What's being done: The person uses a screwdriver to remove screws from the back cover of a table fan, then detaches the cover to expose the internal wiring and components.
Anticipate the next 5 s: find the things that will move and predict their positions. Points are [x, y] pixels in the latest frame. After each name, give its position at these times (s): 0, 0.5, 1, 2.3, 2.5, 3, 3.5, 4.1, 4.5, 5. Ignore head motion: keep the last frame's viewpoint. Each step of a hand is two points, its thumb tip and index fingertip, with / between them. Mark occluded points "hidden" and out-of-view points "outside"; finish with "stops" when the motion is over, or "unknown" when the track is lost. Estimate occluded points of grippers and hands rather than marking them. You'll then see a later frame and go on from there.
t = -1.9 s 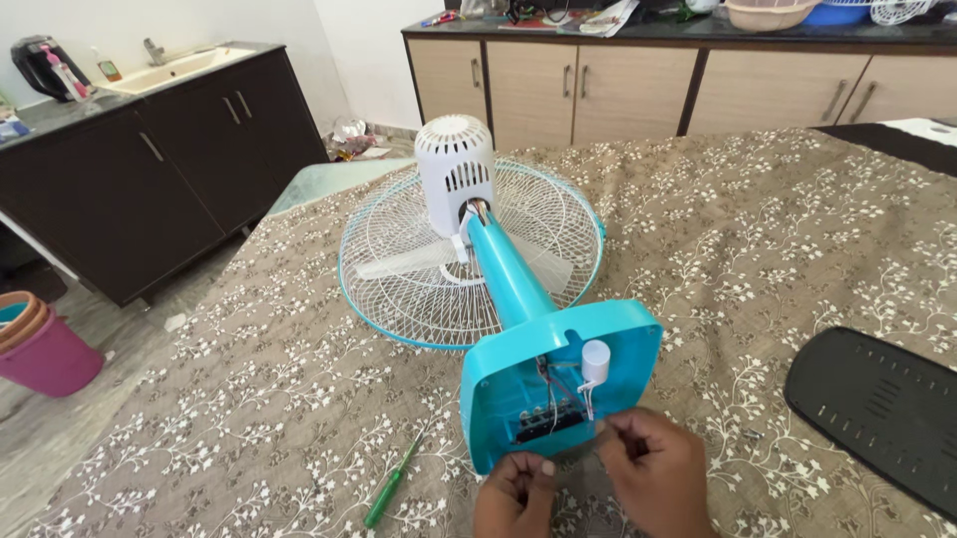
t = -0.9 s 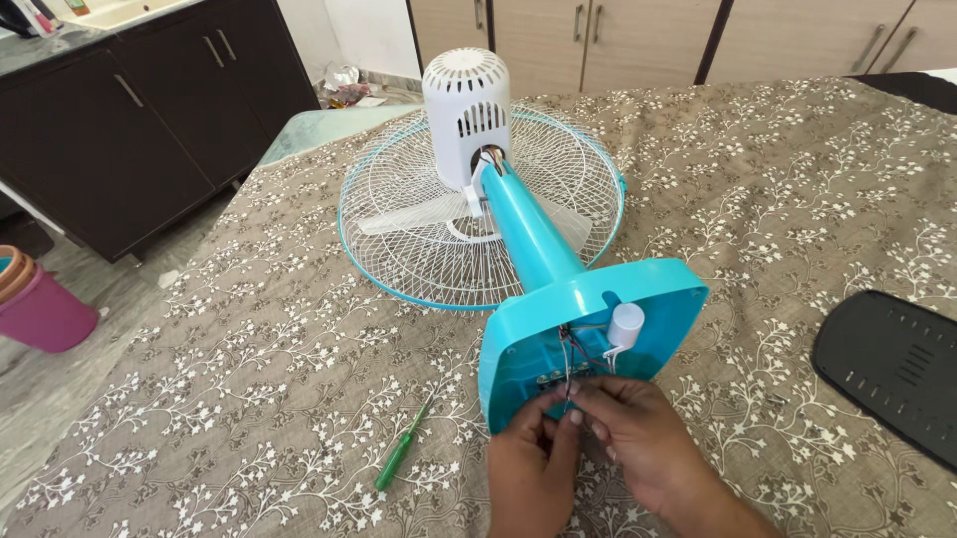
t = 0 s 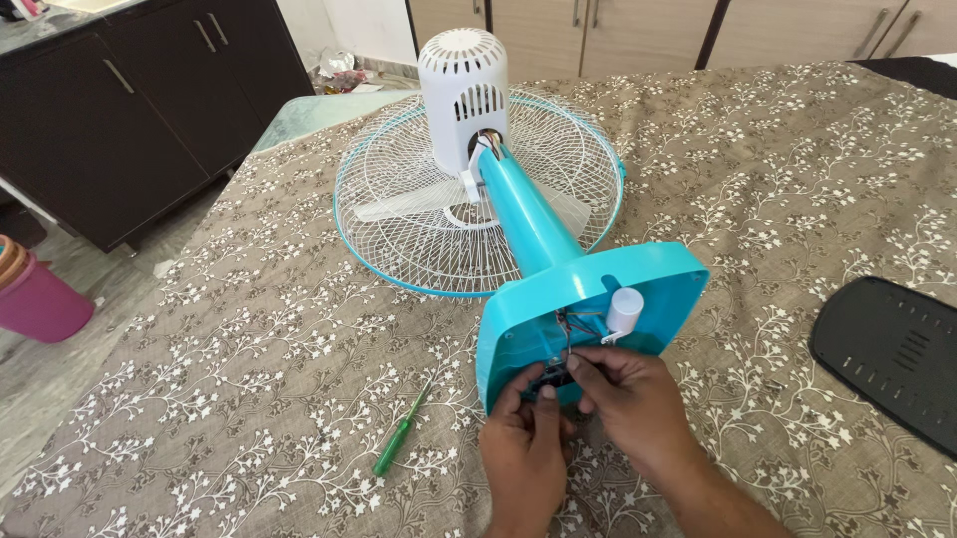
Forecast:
left hand: [550, 389]/[547, 372] [579, 406]/[552, 362] [587, 412]/[557, 365] stops

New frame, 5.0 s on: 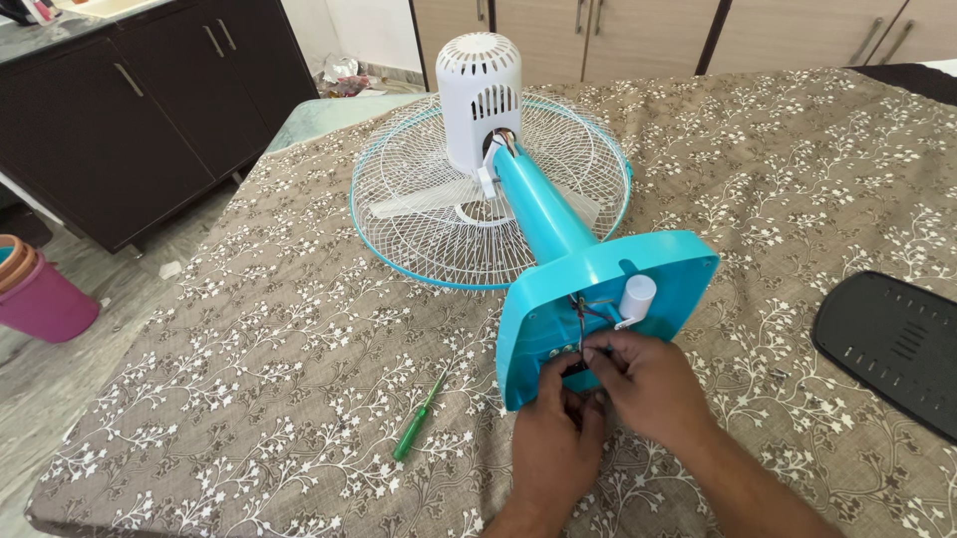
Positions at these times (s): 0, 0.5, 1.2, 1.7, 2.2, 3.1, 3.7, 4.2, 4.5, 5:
right hand: [591, 359]/[585, 350] [594, 372]/[591, 355] [586, 376]/[583, 358] [582, 376]/[589, 362] [581, 374]/[592, 359] [586, 370]/[599, 372] [592, 374]/[604, 366] [591, 369]/[592, 349] [588, 370]/[588, 356] [585, 375]/[590, 357]

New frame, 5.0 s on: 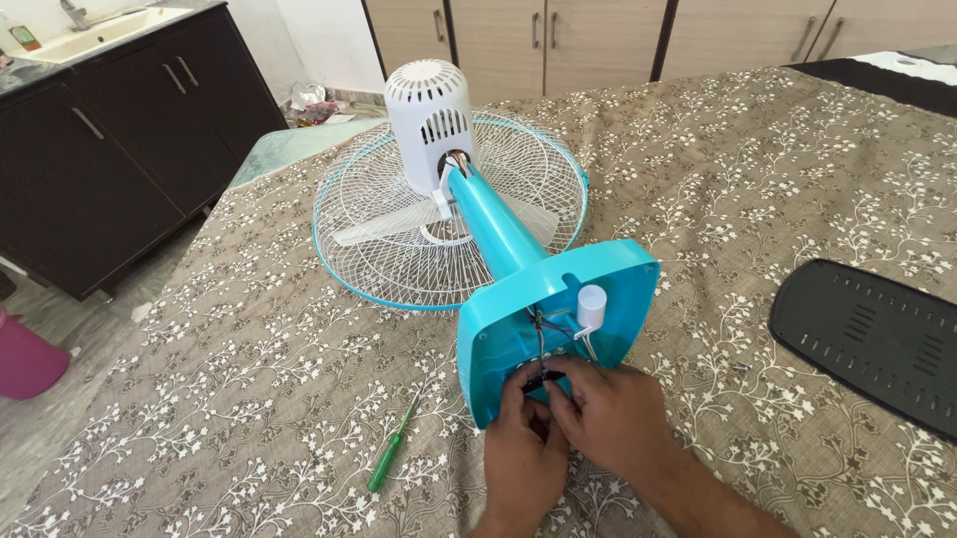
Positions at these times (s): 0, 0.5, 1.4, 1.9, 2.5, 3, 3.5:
right hand: [549, 386]/[551, 368] [547, 382]/[558, 376] [552, 391]/[563, 379] [549, 378]/[558, 370] [570, 402]/[561, 385] [560, 405]/[550, 372] [568, 406]/[556, 377]

